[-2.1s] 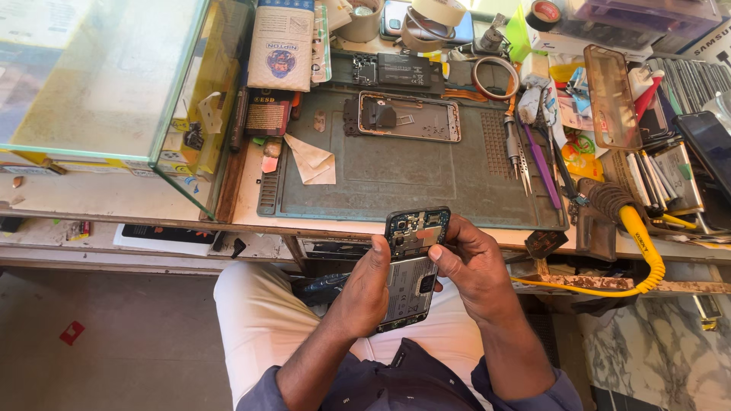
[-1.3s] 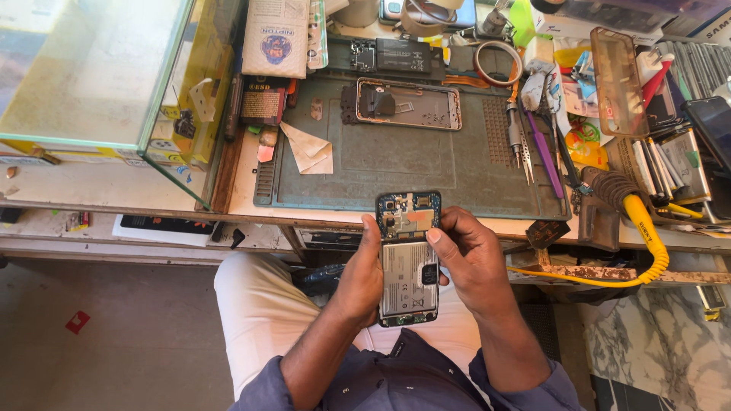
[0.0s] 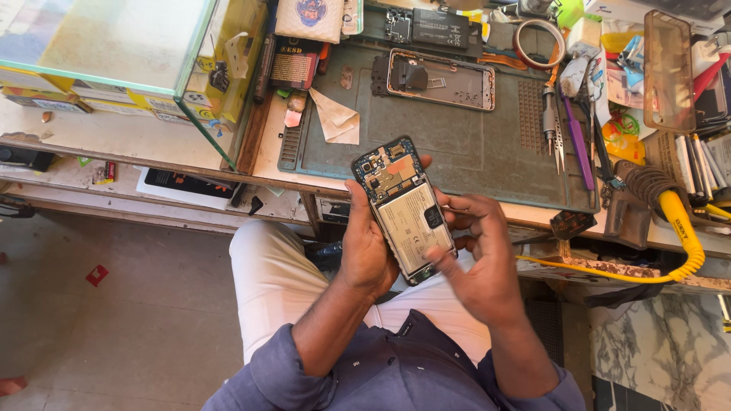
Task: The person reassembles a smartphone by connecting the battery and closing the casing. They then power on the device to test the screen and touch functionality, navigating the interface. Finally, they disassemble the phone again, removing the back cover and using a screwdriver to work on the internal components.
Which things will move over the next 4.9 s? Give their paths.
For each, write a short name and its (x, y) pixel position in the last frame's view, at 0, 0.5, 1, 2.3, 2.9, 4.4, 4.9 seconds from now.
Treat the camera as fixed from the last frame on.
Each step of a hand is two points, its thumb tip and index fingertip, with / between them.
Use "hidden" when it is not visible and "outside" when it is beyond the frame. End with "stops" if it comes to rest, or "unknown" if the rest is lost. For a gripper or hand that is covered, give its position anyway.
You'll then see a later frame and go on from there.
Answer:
black Vivo smartphone: (404, 211) (422, 221) (401, 239) (399, 252) (398, 261) (406, 255) (407, 256)
left hand: (343, 180)/(423, 158) (396, 211)/(420, 179) (390, 221)/(395, 151) (417, 224)/(399, 179) (387, 203)/(399, 176) (435, 230)/(413, 184) (436, 232)/(415, 188)
right hand: (425, 250)/(452, 202) (421, 291)/(444, 201) (443, 294)/(421, 235) (422, 266)/(420, 260) (416, 272)/(408, 257) (428, 273)/(433, 273) (429, 276)/(435, 277)

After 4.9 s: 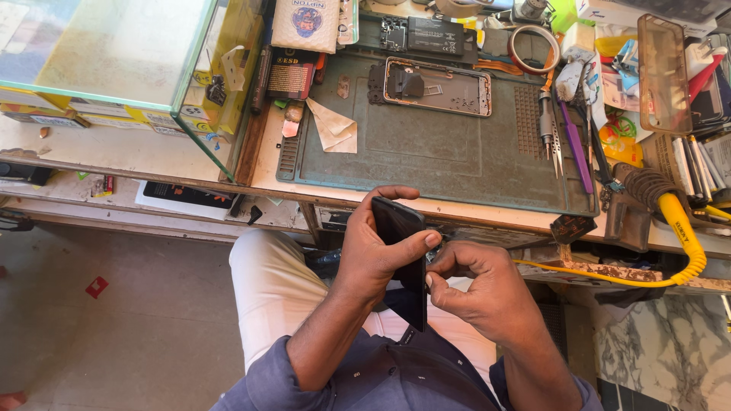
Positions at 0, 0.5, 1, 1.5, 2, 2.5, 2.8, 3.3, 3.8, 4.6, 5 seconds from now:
black Vivo smartphone: (407, 264) (407, 264) (407, 265) (407, 264) (408, 264) (399, 235) (418, 193) (443, 118) (449, 116) (436, 118) (446, 121)
left hand: (435, 239)/(413, 195) (436, 239)/(415, 195) (435, 238)/(415, 195) (435, 239)/(414, 195) (434, 236)/(414, 193) (405, 194)/(384, 169) (398, 168)/(397, 130) (423, 110)/(424, 65) (432, 105)/(440, 75) (416, 100)/(424, 81) (436, 136)/(430, 86)
right hand: (429, 283)/(435, 284) (430, 283)/(436, 284) (429, 284)/(435, 285) (428, 283)/(434, 283) (430, 281)/(436, 282) (408, 284)/(419, 251) (434, 238)/(436, 208) (434, 158)/(441, 133) (446, 145)/(445, 128) (457, 133)/(448, 139) (448, 148)/(452, 124)

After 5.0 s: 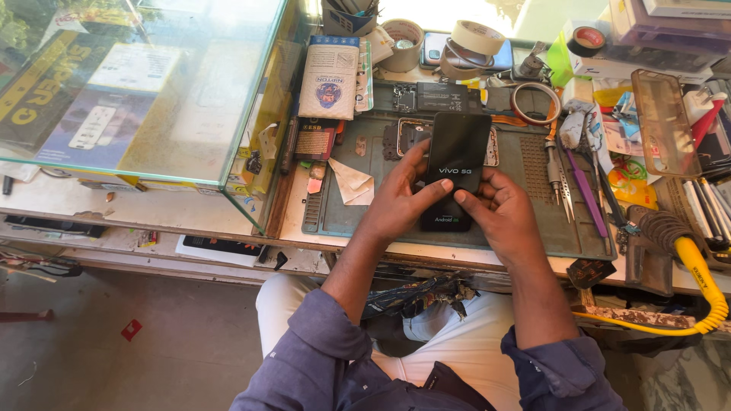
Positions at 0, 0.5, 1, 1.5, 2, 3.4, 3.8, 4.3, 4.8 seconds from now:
folded piece of tissue paper: (353, 184) (362, 186) (375, 108) (385, 20) stops
left hand: (446, 186)/(438, 141) (367, 190)/(356, 164) (387, 116)/(373, 111) (421, 87)/(412, 77) (422, 149)/(446, 140) (427, 169)/(438, 148) stops

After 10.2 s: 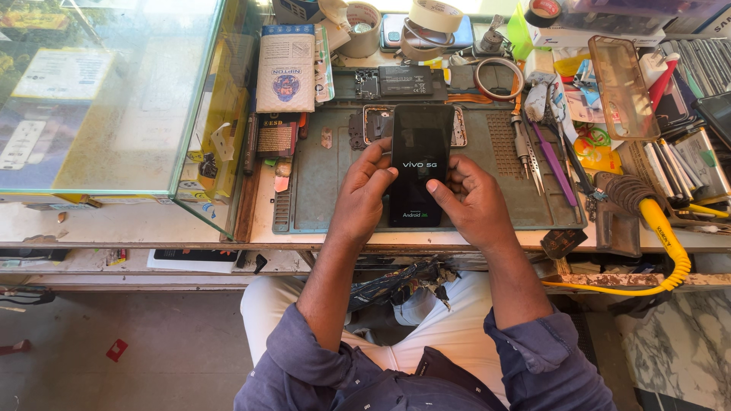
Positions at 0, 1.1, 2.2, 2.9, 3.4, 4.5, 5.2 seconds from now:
right hand: (430, 183)/(430, 169) (432, 182)/(448, 139) (411, 201)/(426, 153) (441, 184)/(455, 177) (444, 183)/(446, 177) (445, 178)/(446, 173) (449, 178)/(448, 171)

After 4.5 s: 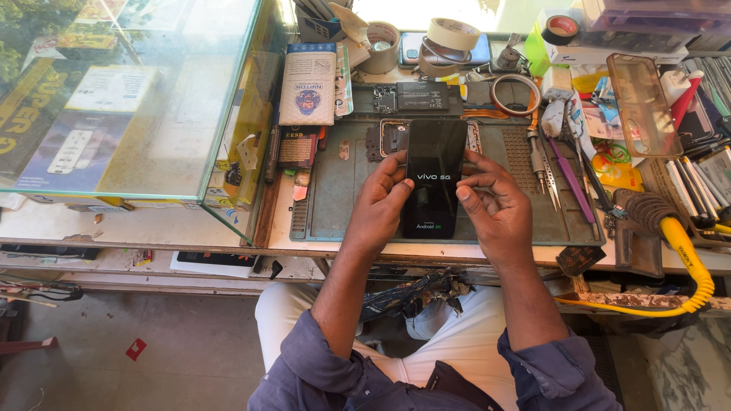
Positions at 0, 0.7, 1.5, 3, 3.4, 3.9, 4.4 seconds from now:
right hand: (460, 190)/(461, 185) (464, 189)/(463, 183) (463, 190)/(461, 186) (466, 186)/(473, 158) (466, 187)/(489, 148) (476, 189)/(496, 150) (480, 186)/(493, 154)

